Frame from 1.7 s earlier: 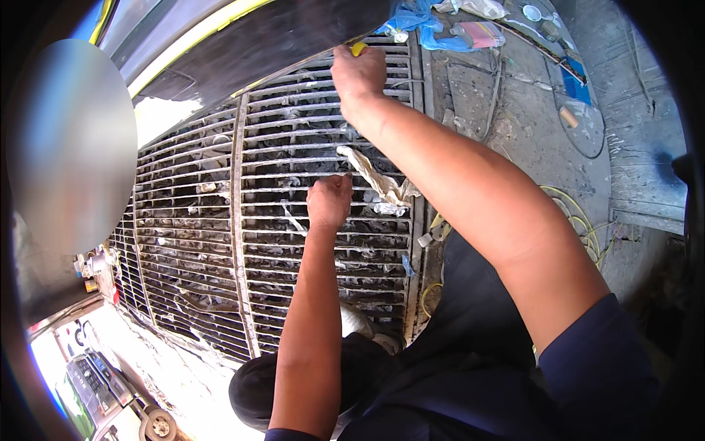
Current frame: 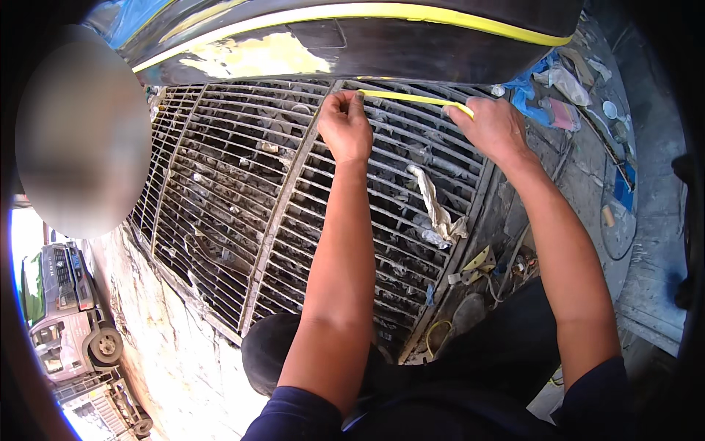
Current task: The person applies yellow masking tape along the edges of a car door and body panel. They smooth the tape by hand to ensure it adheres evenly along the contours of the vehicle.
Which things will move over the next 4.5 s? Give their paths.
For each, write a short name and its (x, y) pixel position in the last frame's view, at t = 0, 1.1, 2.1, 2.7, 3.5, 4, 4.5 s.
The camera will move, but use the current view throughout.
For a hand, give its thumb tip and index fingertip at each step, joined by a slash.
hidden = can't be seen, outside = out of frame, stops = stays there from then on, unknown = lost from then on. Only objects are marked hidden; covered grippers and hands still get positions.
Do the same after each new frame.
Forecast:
roll of yellow masking tape: (469, 112) (470, 97) (462, 94) (518, 109) (510, 95) (497, 112) (506, 134)
left hand: (358, 94)/(356, 98) (355, 81)/(347, 94) (403, 81)/(381, 100) (427, 81)/(406, 103) (471, 83)/(449, 100) (491, 82)/(478, 100) (413, 90)/(413, 92)
right hand: (449, 108)/(470, 116) (448, 91)/(471, 108) (441, 89)/(462, 103) (498, 102)/(519, 113) (496, 86)/(510, 106) (500, 90)/(503, 108) (501, 107)/(507, 133)

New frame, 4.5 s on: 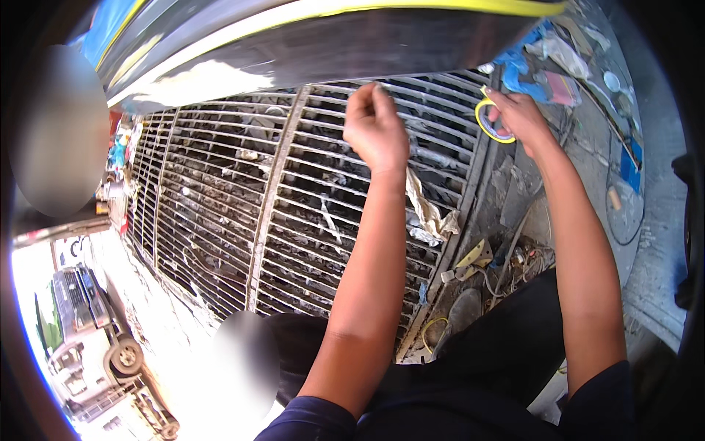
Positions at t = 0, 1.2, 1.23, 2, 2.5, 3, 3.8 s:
roll of yellow masking tape: (495, 120) (492, 149) (492, 148) (501, 147) (489, 144) (496, 142) (516, 144)
left hand: (379, 84)/(380, 85) (320, 84)/(322, 84) (321, 83)/(323, 84) (329, 79)/(331, 83) (345, 96)/(322, 80) (456, 113)/(406, 69) (298, 116)/(326, 89)
right hand: (487, 89)/(496, 118) (489, 127)/(501, 160) (488, 126)/(500, 159) (497, 128)/(511, 158) (486, 134)/(504, 157) (496, 137)/(516, 158) (515, 131)/(528, 157)

